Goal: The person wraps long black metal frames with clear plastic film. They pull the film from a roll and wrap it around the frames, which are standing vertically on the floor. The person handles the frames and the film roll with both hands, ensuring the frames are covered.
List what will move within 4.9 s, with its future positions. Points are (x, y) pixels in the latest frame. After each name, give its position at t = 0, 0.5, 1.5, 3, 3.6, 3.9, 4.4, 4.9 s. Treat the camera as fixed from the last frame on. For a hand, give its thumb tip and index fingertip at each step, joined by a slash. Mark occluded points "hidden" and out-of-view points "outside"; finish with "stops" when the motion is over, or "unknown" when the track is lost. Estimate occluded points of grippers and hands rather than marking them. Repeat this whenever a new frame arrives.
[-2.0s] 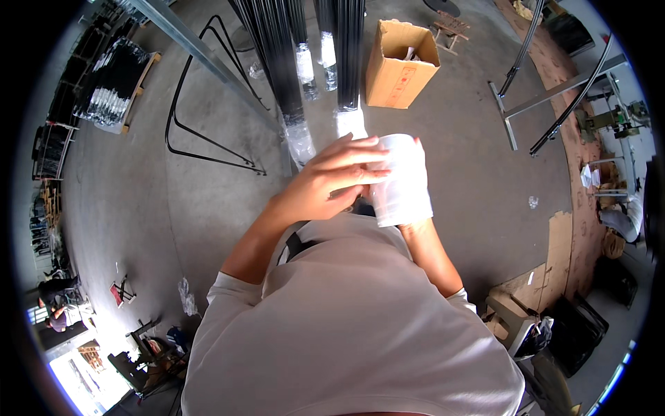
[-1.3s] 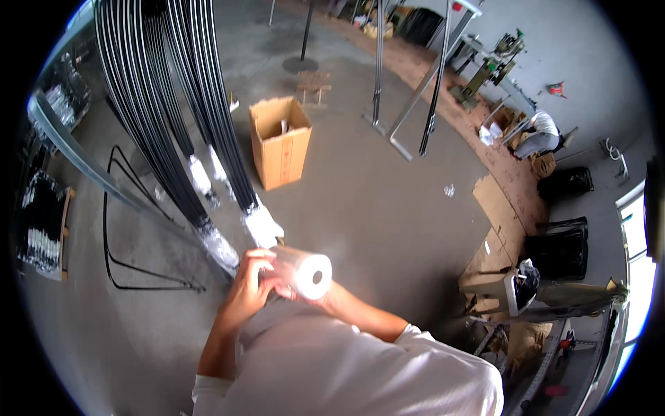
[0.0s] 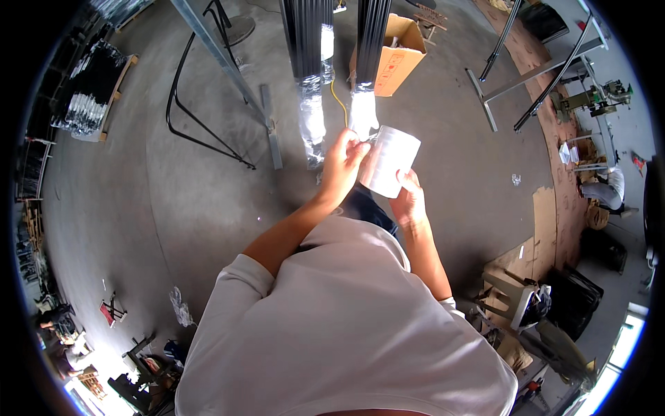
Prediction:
roll of clear plastic film: (389, 161) (390, 123) (334, 73) (332, 121) (393, 137) (412, 141) (433, 141) (321, 144)
bundle of long black metal frames: (370, 54) (370, 54) (334, 22) (391, 48) (391, 48) (391, 48) (387, 72) (362, 74)
left hand: (366, 145)/(359, 145) (340, 104)/(344, 107) (343, 105)/(337, 101) (325, 124)/(328, 117) (405, 160)/(386, 123) (421, 161)/(401, 129) (400, 96)/(392, 91) (351, 129)/(328, 107)
right hand: (400, 170)/(386, 153) (398, 120)/(391, 110) (332, 84)/(326, 70) (374, 118)/(375, 116) (389, 100)/(380, 99) (418, 166)/(424, 133) (426, 144)/(433, 126) (334, 133)/(326, 132)

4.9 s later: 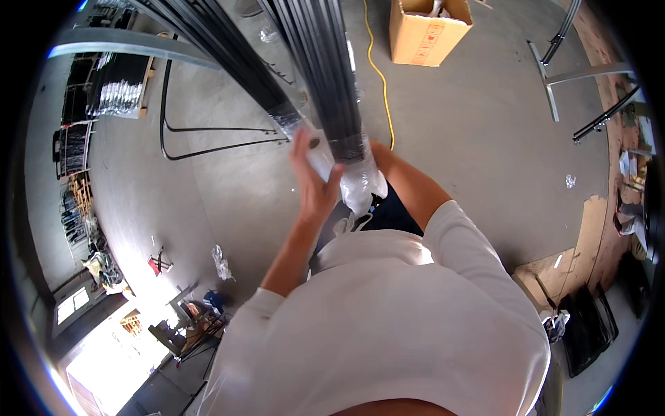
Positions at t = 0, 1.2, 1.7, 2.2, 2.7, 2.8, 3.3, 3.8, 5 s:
roll of clear plastic film: (320, 156) (363, 252) (340, 177) (333, 211) (348, 268) (357, 270) (398, 269) (324, 190) (363, 271)
bundle of long black metal frames: (335, 99) (355, 138) (353, 161) (369, 150) (364, 164) (364, 164) (351, 179) (344, 178) (318, 212)
left hand: (334, 159)/(305, 137) (361, 178)/(356, 150) (373, 204)/(370, 175) (331, 219)/(318, 200) (347, 290)/(330, 251) (350, 288)/(338, 254) (360, 215)/(363, 189) (354, 218)/(343, 186) (351, 253)/(345, 215)
right hand: (334, 145)/(328, 139) (348, 271)/(376, 238) (358, 176)/(351, 165) (354, 201)/(343, 191) (362, 291)/(360, 256) (350, 293)/(357, 254) (386, 282)/(411, 248) (349, 186)/(339, 179) (350, 290)/(367, 256)

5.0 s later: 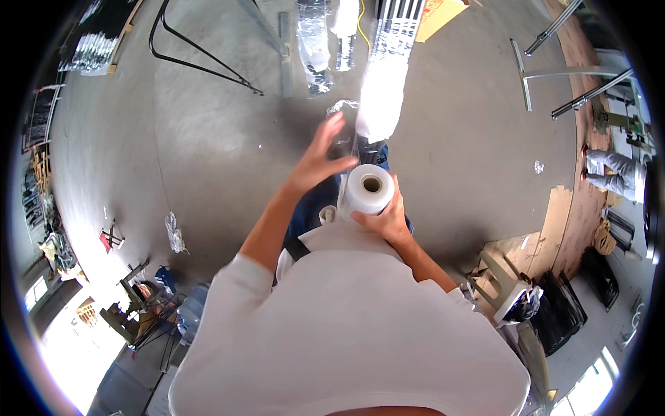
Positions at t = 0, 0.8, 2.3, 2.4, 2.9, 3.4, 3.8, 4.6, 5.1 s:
roll of clear plastic film: (369, 190) (297, 158) (286, 207) (277, 210) (324, 189) (375, 193) (404, 162) (343, 195) (361, 240)
bundle of long black metal frames: (388, 68) (388, 68) (388, 68) (388, 68) (388, 68) (380, 87) (398, 125) (383, 115) (378, 117)
left hand: (359, 162)/(350, 123) (319, 169)/(285, 129) (288, 226)/(286, 180) (282, 229)/(279, 183) (341, 209)/(312, 175) (378, 140)/(368, 111) (403, 169)/(398, 142) (341, 201)/(338, 181) (364, 255)/(347, 219)
right hand: (352, 214)/(372, 172) (322, 136)/(311, 129) (312, 199)/(313, 190) (303, 214)/(304, 202) (323, 205)/(336, 168) (372, 199)/(383, 166) (393, 145)/(391, 134) (349, 178)/(324, 181) (377, 163)/(364, 164)

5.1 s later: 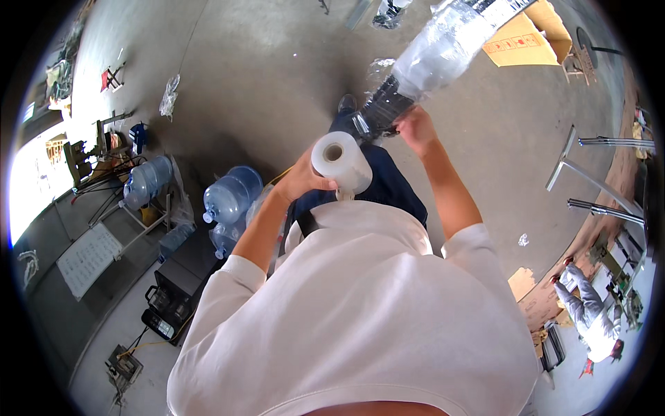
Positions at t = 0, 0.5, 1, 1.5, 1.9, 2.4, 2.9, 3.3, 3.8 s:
roll of clear plastic film: (341, 163) (337, 160) (334, 164) (361, 154) (373, 120) (352, 124) (322, 130) (308, 151) (339, 162)
bundle of long black metal frames: (431, 60) (423, 66) (423, 66) (421, 54) (448, 88) (439, 83) (437, 80) (434, 78) (430, 66)
left hand: (335, 177)/(339, 137) (335, 187)/(338, 142) (321, 138)/(327, 137) (379, 74)/(386, 81) (397, 115)/(405, 107) (354, 139)/(352, 117) (299, 132)/(330, 126) (290, 169)/(330, 130) (334, 188)/(337, 135)
right hand: (400, 108)/(387, 101) (331, 189)/(352, 136) (323, 185)/(346, 139) (354, 176)/(375, 132) (393, 108)/(392, 97) (381, 109)/(370, 91) (374, 109)/(341, 86) (368, 103)/(336, 105) (348, 182)/(372, 149)

